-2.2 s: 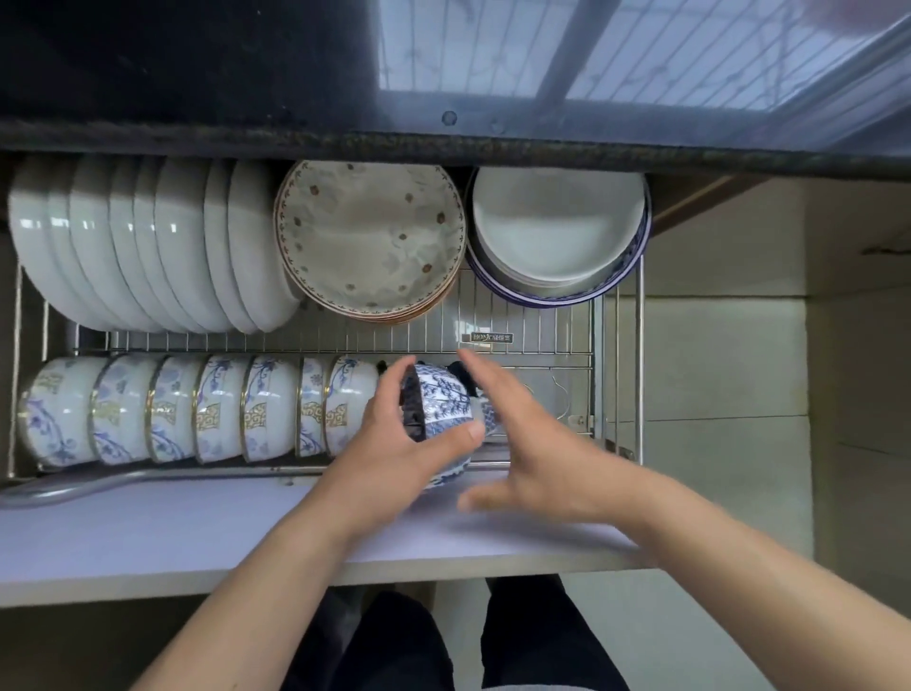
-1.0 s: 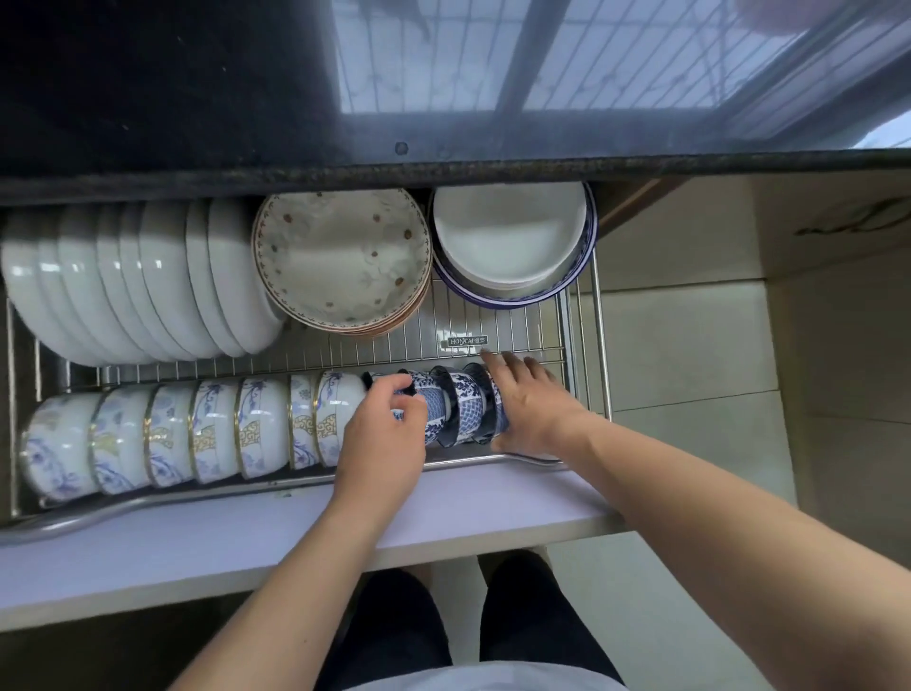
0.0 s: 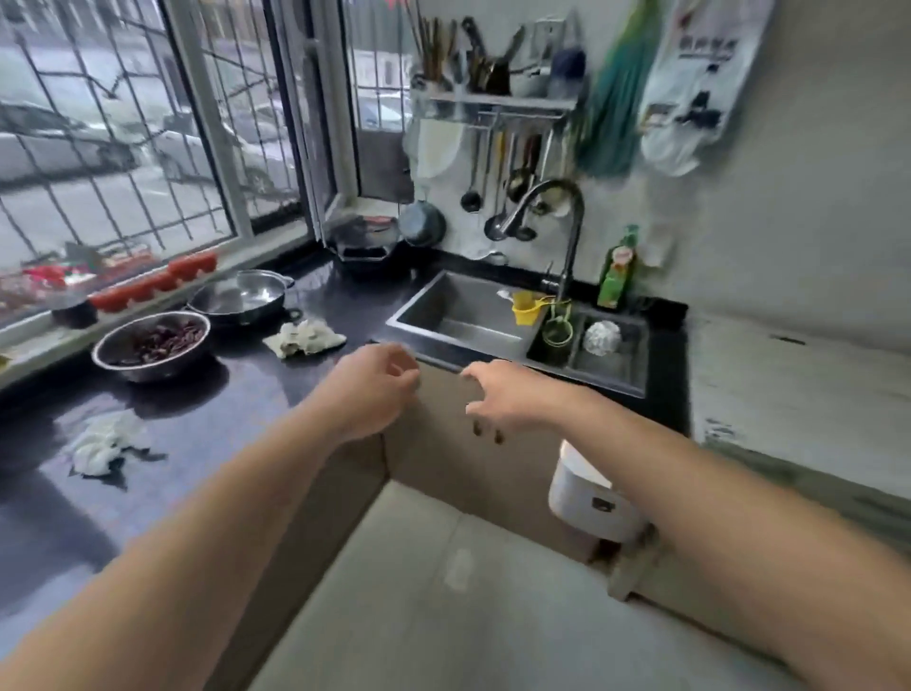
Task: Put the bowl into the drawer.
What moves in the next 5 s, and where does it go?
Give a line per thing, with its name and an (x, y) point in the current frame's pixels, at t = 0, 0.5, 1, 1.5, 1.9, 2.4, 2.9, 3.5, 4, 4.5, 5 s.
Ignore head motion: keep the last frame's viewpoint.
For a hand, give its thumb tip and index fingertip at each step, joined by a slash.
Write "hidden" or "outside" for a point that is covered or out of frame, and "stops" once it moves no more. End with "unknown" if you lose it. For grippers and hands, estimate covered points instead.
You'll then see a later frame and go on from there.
white bowl with orange leaf pattern: (602, 336) (602, 336) (602, 336) (602, 336) (602, 332) (601, 299) (529, 310) (490, 319) (350, 440) outside outside
white bowl with orange deer pattern: hidden hidden hidden hidden hidden (603, 281) (604, 308) (594, 307) (413, 354) (178, 665) outside
left hand: (417, 371)/(419, 373) (549, 317)/(550, 325) (506, 297)/(508, 307) (516, 295)/(520, 298) (516, 298)/(521, 299) (557, 276)/(554, 289) (539, 284)/(533, 309) (490, 301)/(495, 307) (345, 409)/(347, 416) outside outside
right hand: (468, 408)/(465, 379) (601, 344)/(599, 327) (571, 332)/(576, 330) (601, 337)/(608, 331) (589, 332)/(619, 323) (592, 293)/(608, 289) (581, 314)/(590, 307) (581, 314)/(608, 299) (406, 362)/(403, 343) outside/(143, 647) outside

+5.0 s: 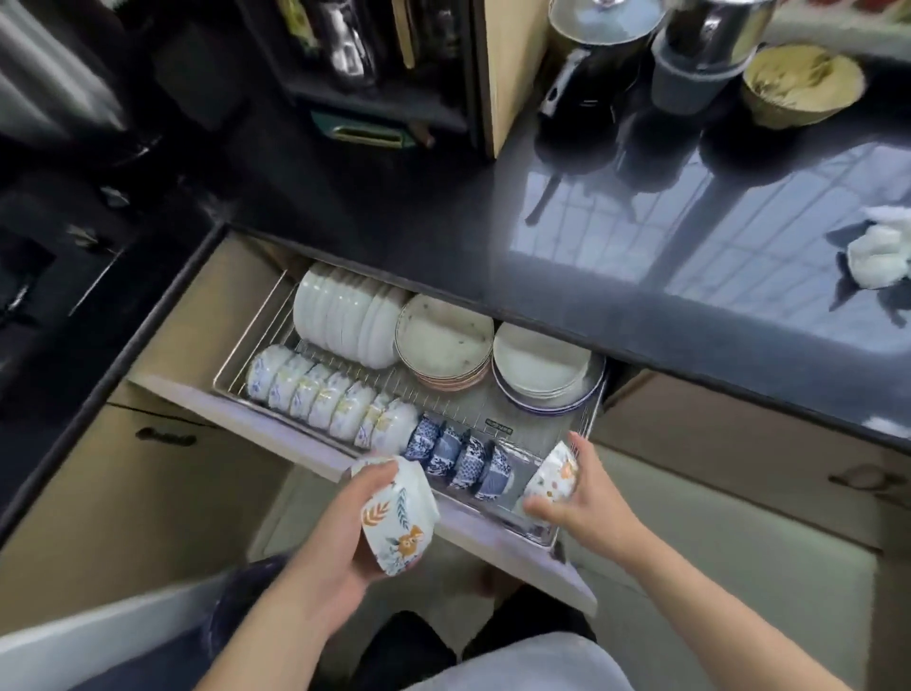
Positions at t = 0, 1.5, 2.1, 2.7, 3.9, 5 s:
white bowl with orange leaf pattern: (397, 514) (431, 444) (493, 481) (552, 505) (520, 480) (629, 516)
white bowl with orange deer pattern: (552, 477) hidden (522, 443) (511, 478) (507, 471) (517, 483)
left hand: (397, 465)/(411, 462) (449, 419)/(456, 423) (526, 451)/(529, 465) (503, 497)/(525, 449) (503, 496)/(524, 442) (504, 505)/(523, 450)
right hand: (521, 505)/(564, 436) (485, 497)/(518, 441) (463, 510)/(517, 438) (520, 532)/(566, 466) (518, 487)/(541, 454) (592, 511)/(657, 510)

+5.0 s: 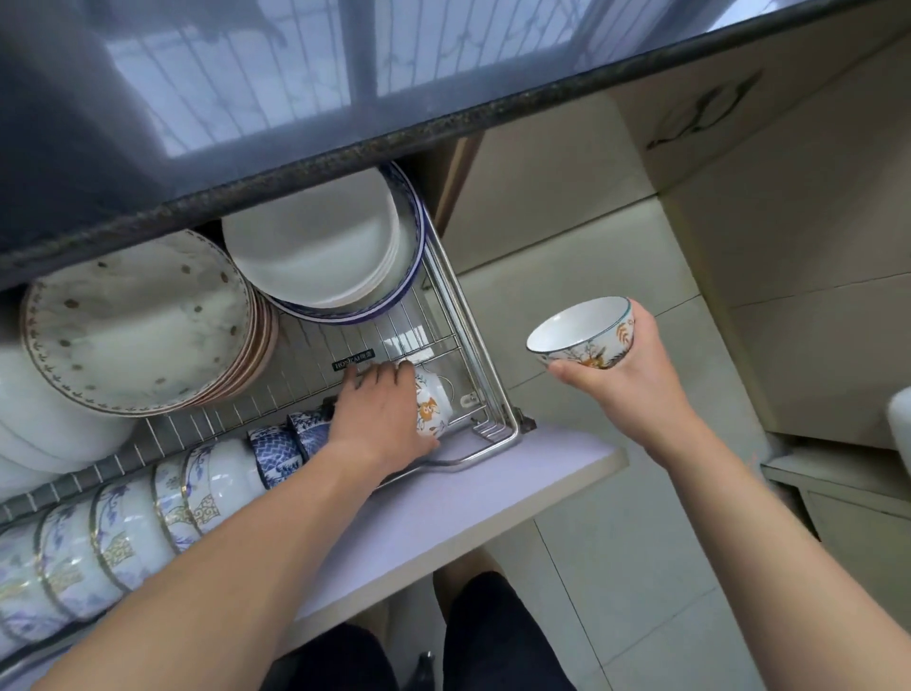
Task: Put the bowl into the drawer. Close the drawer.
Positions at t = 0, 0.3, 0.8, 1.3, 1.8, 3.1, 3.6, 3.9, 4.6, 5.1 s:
white bowl with orange leaf pattern: (582, 336) (593, 342) (595, 336) (558, 334) (514, 357) (383, 416) (391, 413) (406, 426) stops
white bowl with orange deer pattern: (431, 402) (445, 386) (464, 388) (457, 389) (457, 389) hidden hidden (451, 392) (462, 403) (462, 403)
left hand: (441, 439)/(406, 364) (470, 419)/(426, 356) (480, 424)/(442, 354) (465, 426)/(422, 327) (422, 438)/(399, 374) (387, 457)/(352, 375) (395, 451)/(361, 373) (421, 434)/(382, 371) outside outside
right hand: (549, 369)/(597, 303) (549, 373)/(595, 316) (550, 371)/(600, 302) (517, 376)/(564, 299) (499, 409)/(533, 305) (419, 439)/(394, 362) (430, 431)/(405, 345) (458, 418)/(441, 358) (495, 504)/(473, 495) (534, 555)/(513, 538)

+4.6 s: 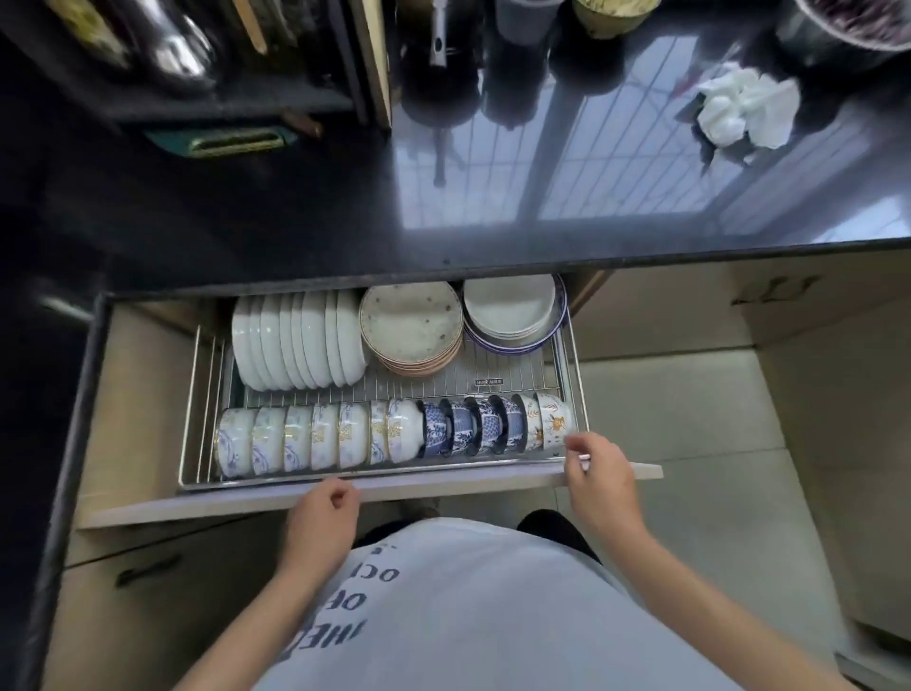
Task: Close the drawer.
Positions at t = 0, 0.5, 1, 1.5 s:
dish drawer with wire rack: (370, 413) (370, 413) (363, 366) (363, 330)
left hand: (355, 497)/(364, 511) (345, 470)/(363, 504) (362, 382)/(345, 402) (358, 274)/(352, 302)
right hand: (575, 456)/(562, 449) (589, 499)/(578, 488) (569, 407)/(558, 405) (526, 285)/(535, 307)

